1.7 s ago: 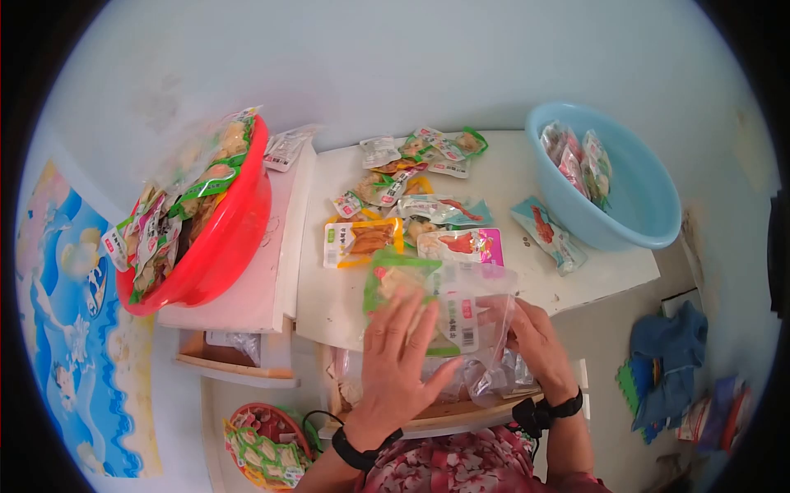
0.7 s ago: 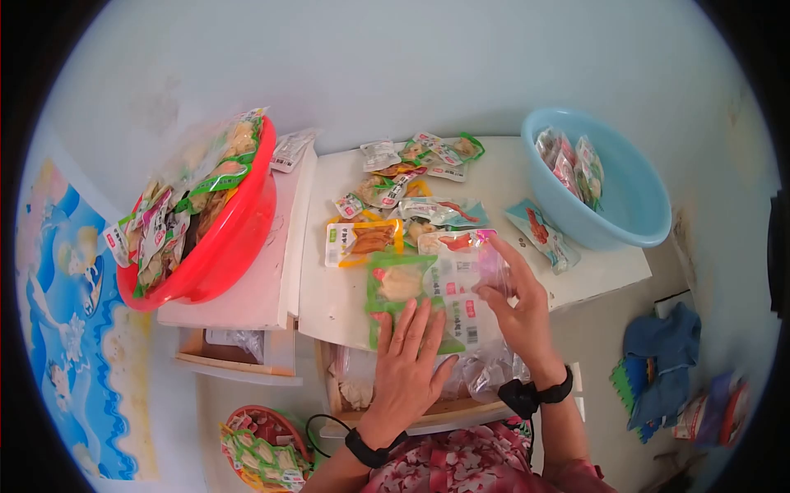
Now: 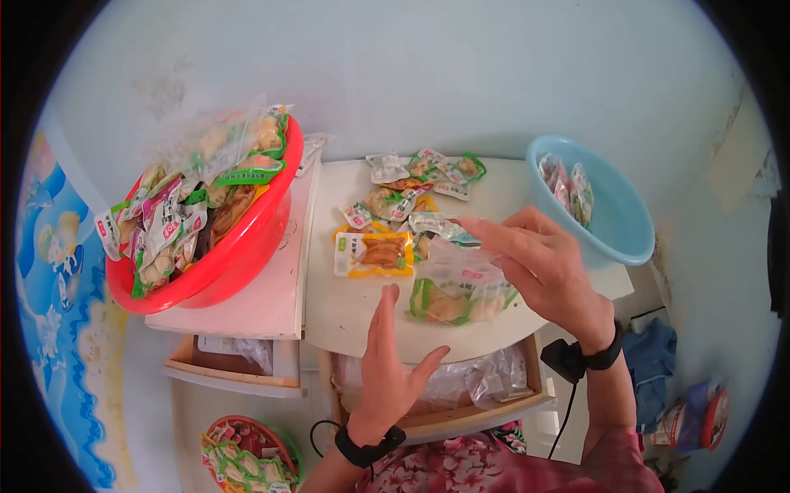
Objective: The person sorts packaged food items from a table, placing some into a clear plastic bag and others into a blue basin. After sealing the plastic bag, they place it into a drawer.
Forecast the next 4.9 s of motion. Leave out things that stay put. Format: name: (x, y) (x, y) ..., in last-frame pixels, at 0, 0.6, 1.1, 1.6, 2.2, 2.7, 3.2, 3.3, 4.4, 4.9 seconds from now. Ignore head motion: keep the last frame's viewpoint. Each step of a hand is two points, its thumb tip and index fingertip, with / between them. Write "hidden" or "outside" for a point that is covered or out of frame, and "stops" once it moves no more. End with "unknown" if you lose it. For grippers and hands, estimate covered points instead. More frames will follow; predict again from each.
clear zip bag of green snack packets: (460, 283) (469, 281) (495, 298) (454, 308) (446, 286) (446, 293) (468, 303) (473, 315) (474, 288) (460, 303)
left hand: (443, 350)/(386, 287) (466, 321)/(443, 283) (485, 340)/(469, 307) (455, 344)/(442, 305) (443, 358)/(429, 306) (456, 334)/(443, 298) (454, 326)/(446, 301) (451, 324)/(443, 295) (433, 266)/(439, 265) (417, 268)/(400, 226)
right hand: (507, 259)/(471, 220) (560, 276)/(592, 220) (500, 340)/(498, 291) (498, 337)/(506, 294) (499, 325)/(509, 293) (495, 318)/(487, 283) (497, 309)/(489, 283) (498, 304)/(492, 285) (531, 252)/(513, 261) (493, 273)/(511, 289)

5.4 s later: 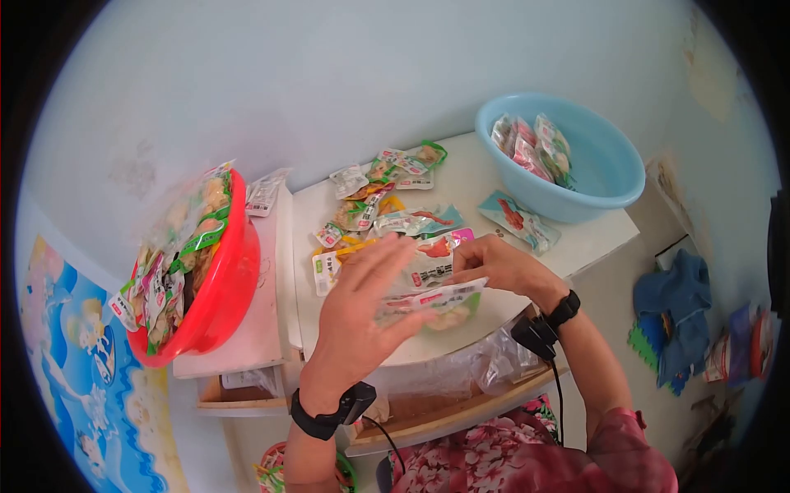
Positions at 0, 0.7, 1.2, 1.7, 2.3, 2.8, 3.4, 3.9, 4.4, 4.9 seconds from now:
clear zip bag of green snack packets: (438, 304) (424, 286) (548, 117) (568, 139) (569, 146) stops
clear zip bag: hidden hidden hidden hidden hidden hidden (419, 382) (419, 384) (399, 387) (450, 400)
left hand: (420, 308)/(407, 245) (405, 275)/(386, 285) (520, 77)/(517, 91) (559, 117)/(555, 125) (570, 131)/(556, 115) (377, 406)/(376, 389) (384, 405)/(381, 390) (379, 411)/(379, 402) (424, 420)/(419, 402) (438, 436)/(368, 363)
right hand: (448, 284)/(465, 285) (471, 282)/(474, 288) (484, 286)/(487, 290) (494, 291)/(495, 294) (494, 287)/(495, 289) (484, 290)/(486, 294) (483, 298)/(483, 304) (484, 299)/(484, 306) (442, 420)/(432, 401) (475, 345)/(464, 342)

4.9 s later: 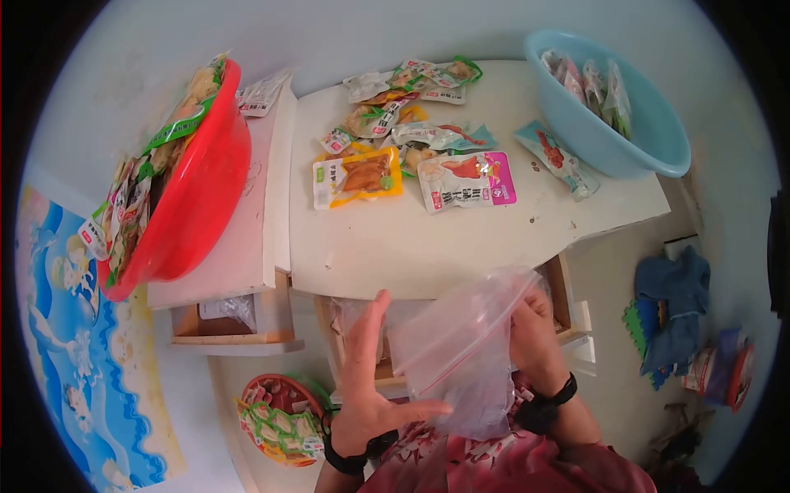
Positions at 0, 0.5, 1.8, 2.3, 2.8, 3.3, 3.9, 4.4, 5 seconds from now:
clear zip bag: (459, 351) (444, 348) (246, 408) (404, 338) (479, 322) (462, 313) (440, 316) (440, 329) (353, 337)
spare clear zip bag: (469, 376) (460, 365) (463, 347) hidden hidden hidden hidden hidden hidden
left hand: (449, 399)/(373, 299) (421, 337)/(407, 297) (117, 490)/(130, 478) (309, 338)/(298, 333) (435, 366)/(433, 366) (455, 367)/(436, 350) (422, 356)/(423, 356) (394, 346)/(390, 332) (355, 437)/(330, 431)
right hand: (500, 290)/(488, 285) (486, 296)/(474, 294) (476, 346)/(468, 335) (487, 373)/(476, 357) (460, 360)/(458, 342) (461, 347)/(455, 338) (438, 355)/(439, 342) (471, 312)/(461, 310) (381, 301)/(375, 234)

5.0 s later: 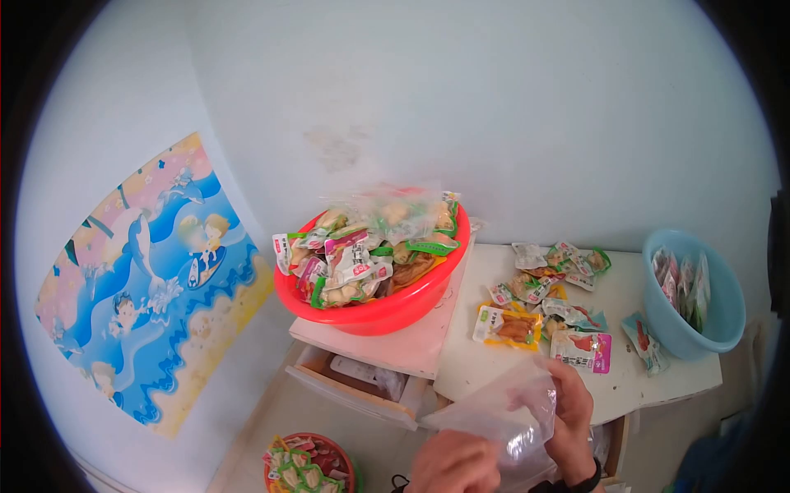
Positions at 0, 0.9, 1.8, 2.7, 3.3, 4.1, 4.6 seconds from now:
clear zip bag: (500, 419) (521, 394) (514, 379) (522, 374) (526, 375) (547, 373) (547, 373)
pink and white snack packet: (580, 351) (580, 351) (586, 371) (576, 402) (579, 407) (611, 382) (604, 393)
left hand: (493, 466)/(495, 451) (556, 434)/(558, 414) (547, 384)/(539, 361) (575, 414)/(580, 404) (574, 415)/(572, 412) (559, 389)/(555, 370) (569, 392)/(556, 371)
right hand: (527, 402)/(537, 366) (557, 391)/(561, 365) (588, 374)/(602, 369) (579, 400)/(581, 386) (584, 392)/(584, 388) (625, 394)/(622, 388) (617, 398)/(609, 398)

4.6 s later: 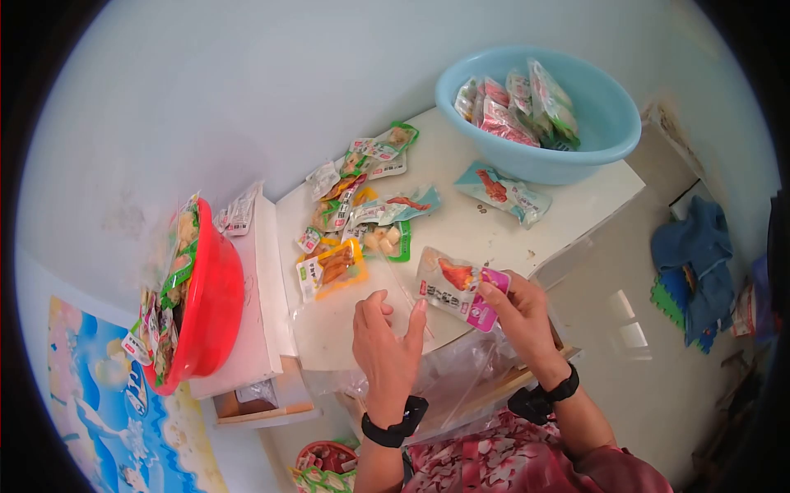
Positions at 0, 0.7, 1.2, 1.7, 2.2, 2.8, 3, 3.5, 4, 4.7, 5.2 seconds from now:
clear zip bag: (352, 318) (353, 322) (351, 325) (367, 338) (345, 347) (365, 324) (379, 316) stops
pink and white snack packet: (462, 290) (459, 302) (438, 326) (377, 331) (375, 332) stops
left hand: (420, 309)/(386, 297) (387, 315)/(390, 318) (391, 317)/(392, 317) (419, 328)/(417, 319) (373, 308)/(371, 298) (408, 294)/(403, 277) (375, 263)/(368, 249) (312, 213)/(316, 209) (323, 218)/(321, 214) (355, 230)/(331, 228) (317, 217)/(315, 224)
right hand: (485, 287)/(478, 288) (486, 295)/(484, 299) (466, 319)/(465, 312) (422, 316)/(415, 312) (394, 311)/(391, 304) (463, 274)/(452, 268) (465, 275)/(454, 269) (467, 277)/(458, 272) stops

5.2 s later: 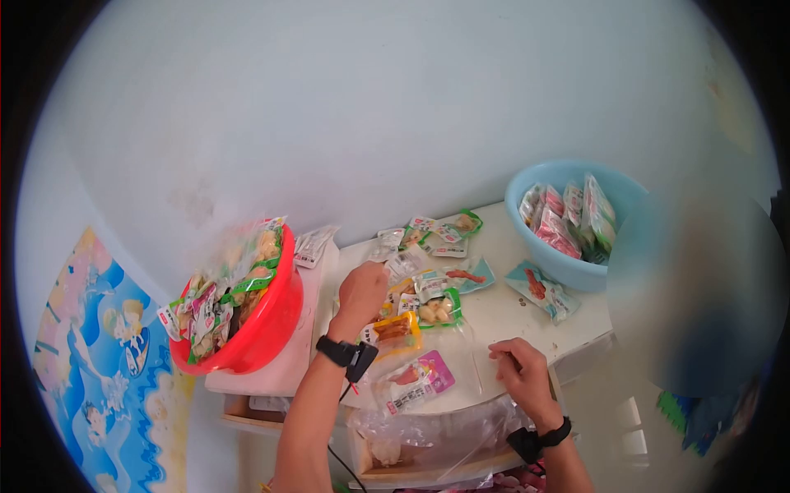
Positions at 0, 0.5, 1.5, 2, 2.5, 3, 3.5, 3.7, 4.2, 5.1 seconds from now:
clear zip bag: (417, 372) (417, 372) (417, 372) (417, 372) (417, 372) (408, 378) (433, 375) (431, 376) (423, 368) (434, 375)
pink and white snack packet: (413, 382) (413, 382) (413, 382) (413, 382) (413, 382) (413, 382) (413, 382) (417, 383) (424, 384) (428, 392)
pink and white snack packet: (402, 265) (476, 398) (438, 380) (491, 398) (526, 351) (483, 371) (420, 369) (411, 363) (405, 353) (405, 353)
left hand: (386, 275)/(382, 281) (442, 393)/(460, 380) (427, 385)/(424, 364) (481, 409)/(481, 393) (471, 385)/(449, 358) (471, 387)/(470, 369) (492, 399)/(490, 373) (449, 406)/(440, 375) (420, 387)/(413, 368) (411, 373)/(387, 345)
right hand: (501, 356)/(496, 350) (497, 399)/(488, 355) (463, 432)/(462, 403) (522, 397)/(517, 393) (553, 352)/(546, 346) (511, 358)/(503, 362) (463, 373)/(460, 339) (454, 385)/(463, 325) (454, 367)/(460, 332) (478, 379)/(473, 355)

